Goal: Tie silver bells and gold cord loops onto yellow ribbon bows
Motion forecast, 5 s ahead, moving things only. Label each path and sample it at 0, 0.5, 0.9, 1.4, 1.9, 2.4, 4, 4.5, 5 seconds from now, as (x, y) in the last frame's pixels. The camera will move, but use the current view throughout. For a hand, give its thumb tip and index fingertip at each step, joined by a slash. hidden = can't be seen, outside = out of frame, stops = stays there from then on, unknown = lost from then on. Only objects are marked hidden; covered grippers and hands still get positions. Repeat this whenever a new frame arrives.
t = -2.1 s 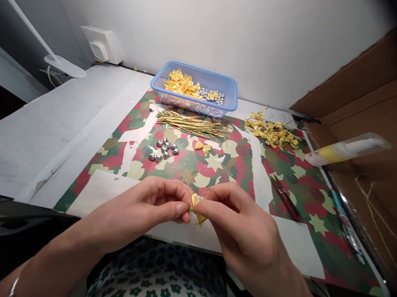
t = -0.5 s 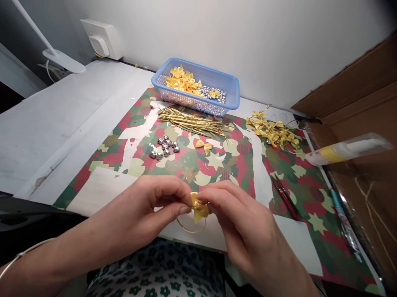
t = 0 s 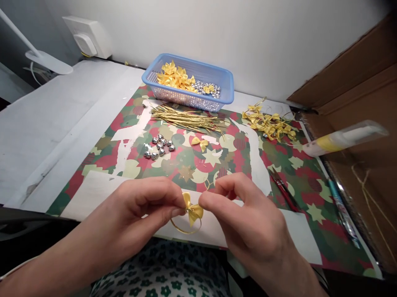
yellow ribbon bow with silver bell and gold cord loop: (192, 210) (192, 211) (191, 210) (192, 213) (193, 213) (194, 220) (189, 203) (185, 193) (184, 189)
left hand: (184, 203)/(190, 217) (183, 202)/(188, 219) (183, 203)/(188, 221) (183, 204)/(188, 219) (181, 208)/(190, 220) (183, 213)/(191, 226) (179, 199)/(190, 208) (174, 189)/(182, 197) (172, 188)/(180, 195)
right hand: (220, 197)/(199, 206) (217, 197)/(198, 207) (215, 196)/(196, 208) (211, 199)/(192, 211) (202, 200)/(190, 209) (200, 205)/(188, 217) (213, 208)/(191, 208) (194, 290)/outside (238, 213)/(216, 217)

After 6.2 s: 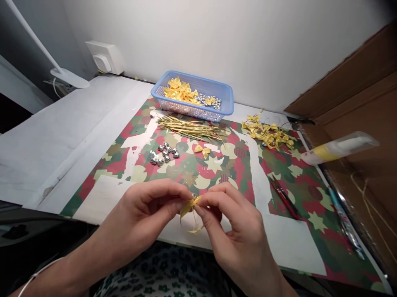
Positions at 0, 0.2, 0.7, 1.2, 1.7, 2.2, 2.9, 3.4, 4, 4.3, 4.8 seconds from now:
yellow ribbon bow with silver bell and gold cord loop: (191, 205) (193, 207) (194, 208) (194, 209) (195, 203) (194, 203) (194, 201) (196, 204) (191, 190) stops
left hand: (185, 201)/(195, 202) (188, 205)/(198, 207) (192, 205)/(197, 208) (189, 208)/(193, 218) (183, 204)/(192, 211) (189, 206)/(193, 202) (185, 202)/(194, 211) (184, 205)/(193, 218) (183, 191)/(187, 199) (183, 190)/(189, 197) (191, 186)/(187, 181)
right hand: (204, 204)/(197, 211) (205, 203)/(198, 214) (203, 207)/(200, 217) (202, 207)/(201, 221) (208, 210)/(195, 220) (204, 208)/(195, 222) (201, 203)/(198, 221) (201, 196)/(203, 213) (239, 195)/(236, 172) (252, 181)/(249, 185) (186, 254)/(168, 270)

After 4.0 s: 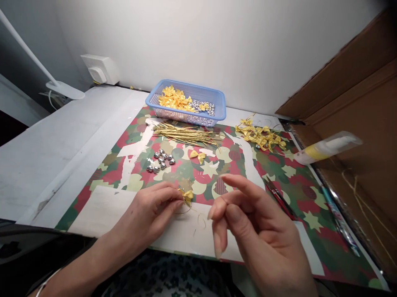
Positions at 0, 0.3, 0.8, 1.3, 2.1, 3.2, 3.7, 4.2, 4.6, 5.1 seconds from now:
yellow ribbon bow with silver bell and gold cord loop: (187, 196) (189, 194) (188, 194) (183, 193) (184, 195) (184, 195) (195, 191) (197, 194) (195, 206) (195, 212)
left hand: (179, 198)/(183, 206) (179, 196)/(186, 203) (186, 192)/(182, 187) (175, 199)/(178, 208) (177, 198)/(185, 203) (180, 195)/(181, 210) (178, 193)/(174, 207) (176, 190)/(178, 188) (183, 193)/(184, 186) (192, 210)/(189, 210)
right hand: (229, 200)/(225, 178) (240, 186)/(235, 190) (179, 262)/(163, 279) (196, 194)/(189, 201) (191, 196)/(182, 197) (189, 194)/(183, 200) (208, 180)/(211, 187) (208, 181)/(210, 189) (210, 194)/(205, 202) (209, 199)/(204, 208)

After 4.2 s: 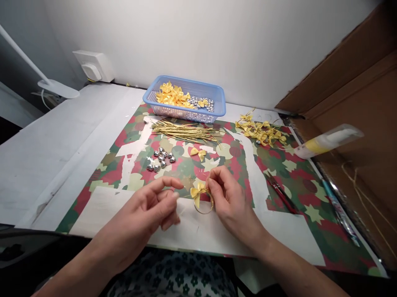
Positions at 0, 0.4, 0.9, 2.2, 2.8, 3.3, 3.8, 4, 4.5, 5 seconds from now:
yellow ribbon bow with silver bell and gold cord loop: (199, 191) (198, 204) (197, 209) (197, 209) (202, 219) (199, 225) (198, 218) (198, 212) (199, 208) (199, 208)
left hand: (178, 188)/(180, 186) (185, 191)/(186, 185) (195, 208)/(191, 208) (192, 208)/(191, 221) (196, 215)/(196, 227) (199, 226)/(211, 230) (195, 219)/(206, 228) (191, 214)/(200, 222) (186, 213)/(199, 218) (188, 214)/(200, 217)
right hand: (210, 178)/(212, 187) (213, 191)/(207, 199) (211, 196)/(207, 205) (263, 171)/(267, 179) unknown

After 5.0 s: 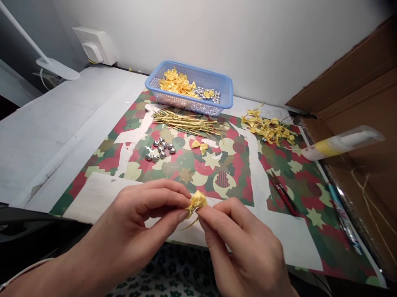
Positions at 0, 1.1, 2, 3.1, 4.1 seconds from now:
yellow ribbon bow with silver bell and gold cord loop: (197, 202) (192, 210) (192, 218) (194, 217) (195, 215)
left hand: (184, 207)/(197, 212) (185, 211)/(198, 211) (185, 213)/(195, 225) (189, 212)/(191, 222) (193, 209)/(197, 213)
right hand: (210, 220)/(197, 223) (214, 211)/(193, 216) (201, 209)/(192, 221) (208, 213)/(207, 221) (230, 193)/(221, 187)

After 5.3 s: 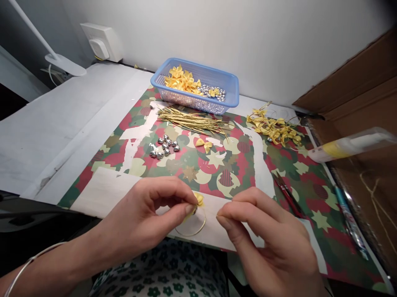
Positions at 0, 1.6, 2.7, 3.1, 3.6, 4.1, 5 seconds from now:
yellow ribbon bow with silver bell and gold cord loop: (196, 204) hidden (190, 179) (183, 173) (183, 165) (188, 178) (184, 180)
right hand: (229, 214)/(222, 228) (184, 207)/(158, 205) (197, 181)/(191, 193) (216, 182)/(204, 183) unknown

